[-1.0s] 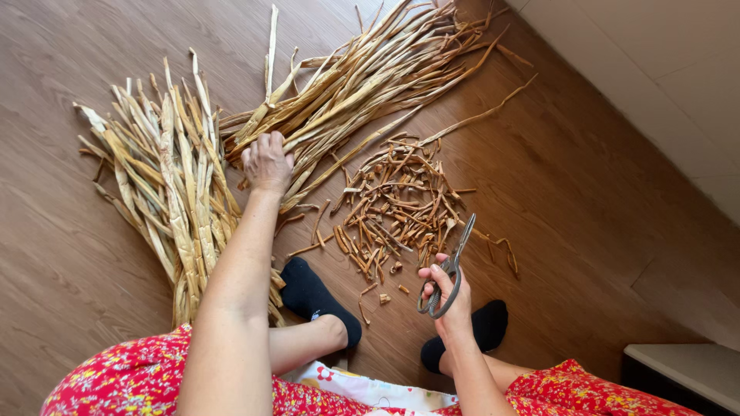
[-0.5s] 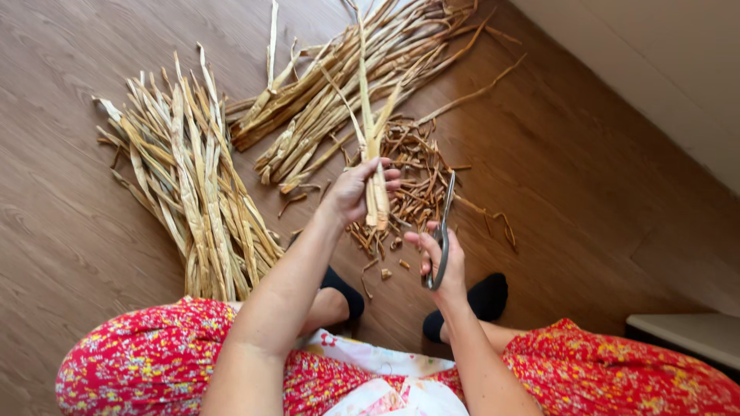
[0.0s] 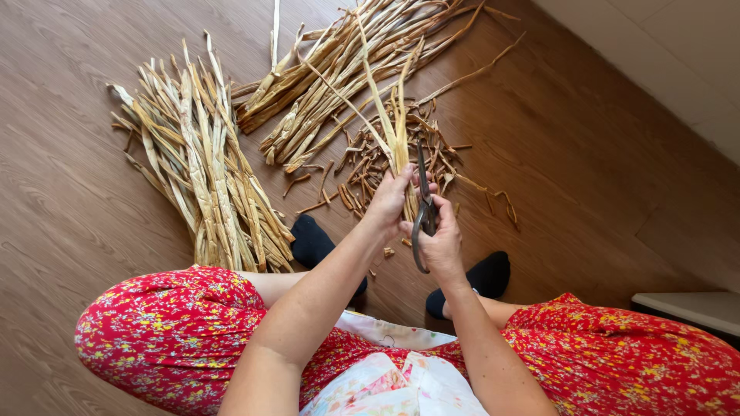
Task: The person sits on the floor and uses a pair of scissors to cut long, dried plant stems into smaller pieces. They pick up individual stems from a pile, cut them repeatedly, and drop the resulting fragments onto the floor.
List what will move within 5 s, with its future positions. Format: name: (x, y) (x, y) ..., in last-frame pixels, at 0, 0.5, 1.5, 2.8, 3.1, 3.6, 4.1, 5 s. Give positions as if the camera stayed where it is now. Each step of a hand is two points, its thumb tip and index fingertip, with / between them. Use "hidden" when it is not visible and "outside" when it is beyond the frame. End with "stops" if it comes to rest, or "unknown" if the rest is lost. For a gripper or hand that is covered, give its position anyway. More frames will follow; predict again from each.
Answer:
metal scissors with dark handles: (424, 208) (456, 211) (461, 218) (471, 222) (478, 207) (548, 209) (508, 218) (444, 217)
small bunch of dried plant stems: (395, 144) (410, 153) (388, 187) (381, 192) (387, 199) (433, 219) (362, 166) (362, 172)
left hand: (406, 165)/(411, 170) (400, 201)/(426, 164) (402, 180)/(408, 186) (397, 190)/(407, 201) (408, 202)/(421, 187) (467, 246)/(457, 230) (330, 123)/(348, 120) (376, 177)/(376, 170)
right hand: (405, 223)/(424, 199) (437, 228)/(434, 209) (439, 230)/(456, 196) (446, 227)/(460, 199) (448, 219)/(463, 194) (504, 206)/(526, 195) (483, 210)/(493, 201) (426, 230)/(439, 196)

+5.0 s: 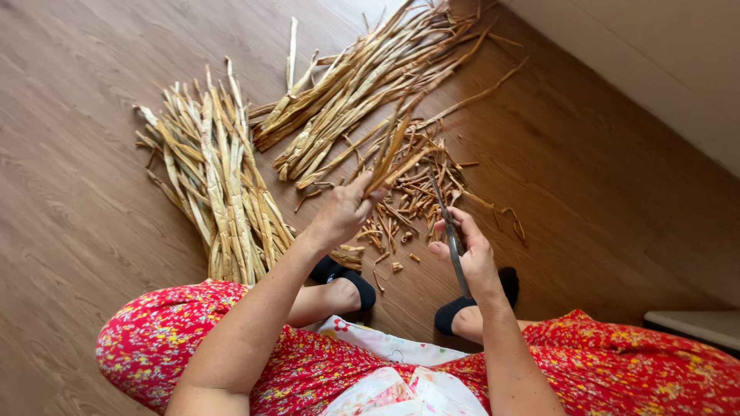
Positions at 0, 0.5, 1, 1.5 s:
metal scissors with dark handles: (450, 231) (472, 224) (471, 225) (442, 234)
small bunch of dried plant stems: (369, 187) (385, 198) (381, 206) (370, 190)
left hand: (382, 192)/(382, 185) (396, 210)/(388, 201) (391, 215)/(395, 212) (383, 195)/(393, 192)
right hand: (432, 244)/(445, 211) (449, 238)/(460, 215) (451, 232)/(458, 222) (432, 235)/(428, 224)

